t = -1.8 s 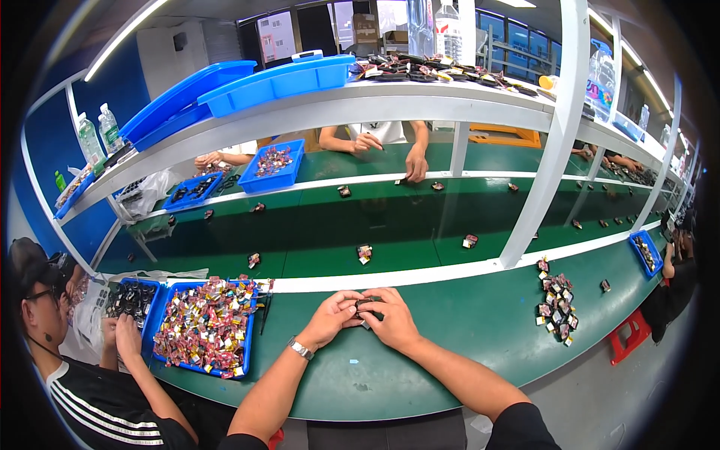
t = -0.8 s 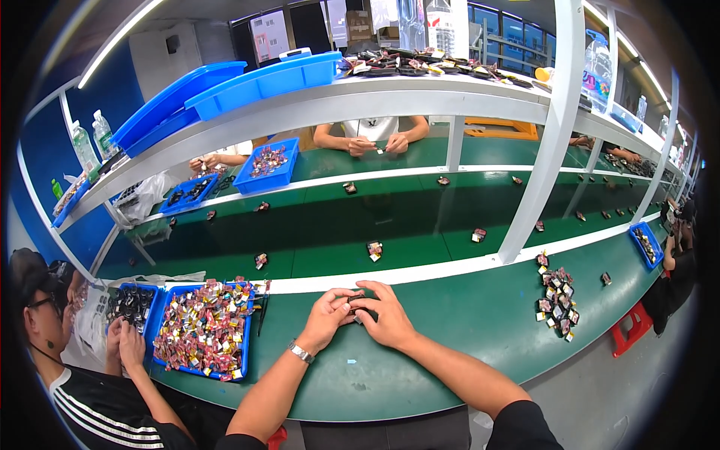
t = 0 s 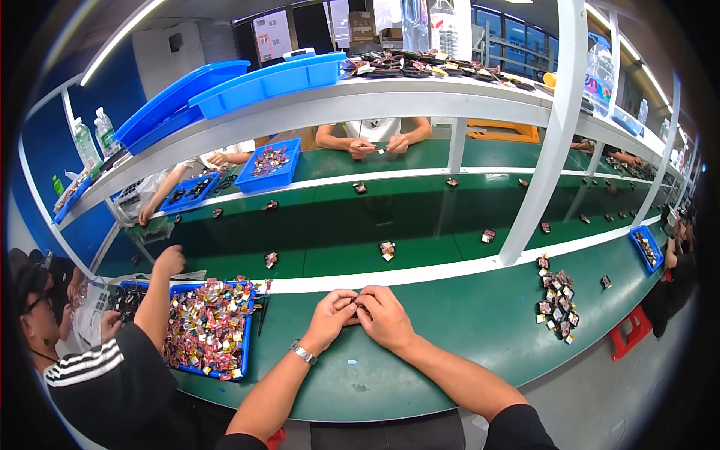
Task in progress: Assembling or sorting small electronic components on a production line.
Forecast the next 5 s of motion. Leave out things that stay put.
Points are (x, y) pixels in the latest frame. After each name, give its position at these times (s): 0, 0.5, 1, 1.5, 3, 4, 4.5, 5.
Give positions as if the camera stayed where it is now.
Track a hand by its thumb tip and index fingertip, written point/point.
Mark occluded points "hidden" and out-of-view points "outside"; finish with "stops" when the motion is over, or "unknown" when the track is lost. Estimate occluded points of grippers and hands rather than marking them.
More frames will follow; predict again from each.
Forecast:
small black module with battery and wires: (358, 307) (370, 311) (437, 241) (489, 228) stops
small black module with battery and wires: (387, 250) (387, 250) (387, 250) (361, 297) (368, 310) (365, 307) (355, 308) (352, 306)
left hand: (354, 304)/(357, 297) (356, 307)/(359, 297) (355, 305)/(359, 293) (343, 293)/(350, 287) (357, 310)/(363, 299) (352, 306)/(358, 296) stops
right hand: (360, 308)/(360, 301) (363, 305)/(364, 298) (439, 230)/(445, 229) (378, 299)/(378, 271) (364, 316)/(364, 311) (362, 313)/(360, 306) (359, 314)/(355, 305) (359, 313)/(354, 304)

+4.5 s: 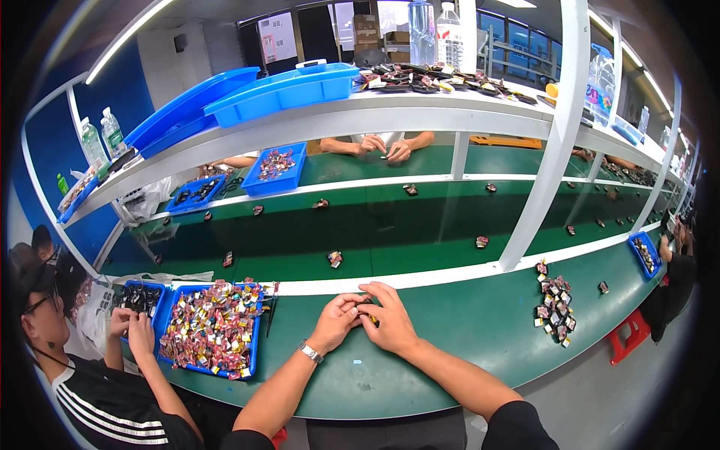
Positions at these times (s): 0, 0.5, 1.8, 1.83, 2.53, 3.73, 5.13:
small black module with battery and wires: (363, 310) (361, 309) (366, 309) (366, 309) (476, 241) stops
small black module with battery and wires: (335, 259) (335, 259) (335, 259) (335, 259) (367, 256) (355, 304) (365, 303)
left hand: (355, 307)/(361, 297) (356, 308)/(358, 298) (363, 305)/(366, 298) (363, 305)/(366, 298) (338, 291)/(343, 286) (359, 316)/(362, 298) (355, 309)/(357, 298)
right hand: (365, 316)/(361, 308) (364, 315)/(360, 306) (369, 307)/(369, 297) (369, 306)/(370, 296) (368, 262)/(380, 247) (370, 317)/(368, 310) (363, 314)/(363, 309)

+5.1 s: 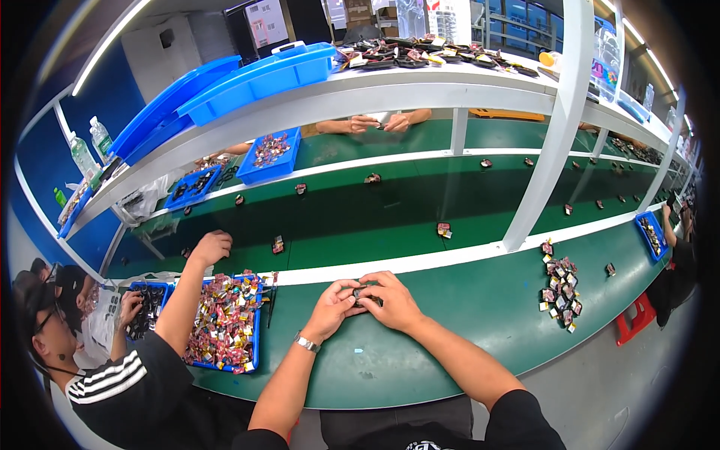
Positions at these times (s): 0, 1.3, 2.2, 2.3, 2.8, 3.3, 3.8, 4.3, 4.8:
small black module with battery and wires: (360, 296) (356, 296) (356, 297) (357, 297) (360, 299) (371, 272) (405, 239) stops
small black module with battery and wires: (278, 244) (278, 244) (278, 244) (278, 244) (278, 244) (278, 244) (309, 244) (322, 314) (347, 303)
left hand: (354, 296)/(357, 285) (352, 295)/(355, 284) (354, 293)/(356, 282) (353, 293)/(356, 283) (352, 292)/(352, 284) (350, 291)/(347, 276) (322, 283)/(323, 276) (341, 285)/(353, 284) (352, 291)/(355, 278)
right hand: (363, 301)/(362, 296) (363, 295)/(363, 292) (362, 295)/(360, 288) (362, 296)/(361, 289) (357, 300)/(358, 291) (378, 263)/(379, 257) (321, 247)/(342, 233) (368, 299)/(351, 283) (370, 298)/(362, 288)

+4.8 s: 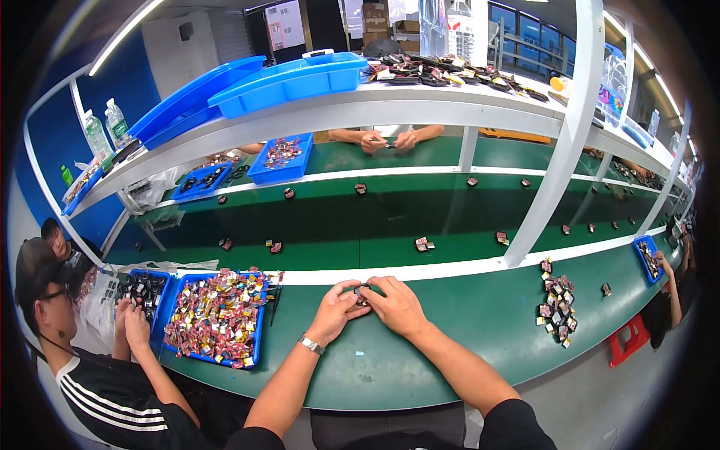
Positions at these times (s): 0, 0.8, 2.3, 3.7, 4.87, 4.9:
small black module with battery and wires: (361, 298) (366, 300) (361, 297) (365, 302) (411, 239) (411, 239)
small black module with battery and wires: (273, 245) (273, 245) (273, 245) (273, 245) (328, 273) (333, 282)
left hand: (356, 295)/(360, 283) (361, 304)/(365, 289) (354, 298)/(358, 289) (361, 296)/(361, 290) (326, 279)/(330, 277) (327, 279)/(332, 276)
right hand: (373, 303)/(366, 292) (369, 306)/(367, 301) (364, 304)/(360, 297) (367, 295)/(369, 287) (352, 276)/(351, 254) (358, 285)/(352, 261)

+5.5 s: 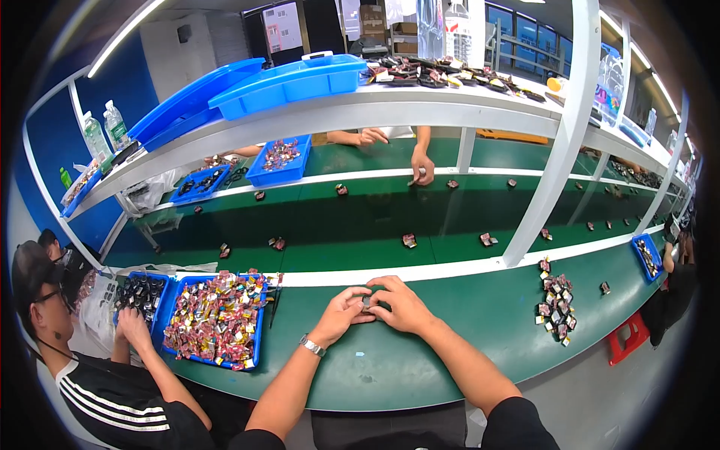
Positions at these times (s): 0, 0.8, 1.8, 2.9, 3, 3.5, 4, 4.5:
small black module with battery and wires: (367, 303) (371, 301) (367, 301) (371, 296) (371, 296) (371, 298) (371, 304) (352, 299)
right hand: (373, 310)/(371, 302) (368, 311)/(367, 305) (367, 309)/(362, 301) (366, 304)/(364, 293) (368, 302)/(366, 294) (366, 302)/(367, 295) (368, 299)/(367, 290) (363, 297)/(362, 290)

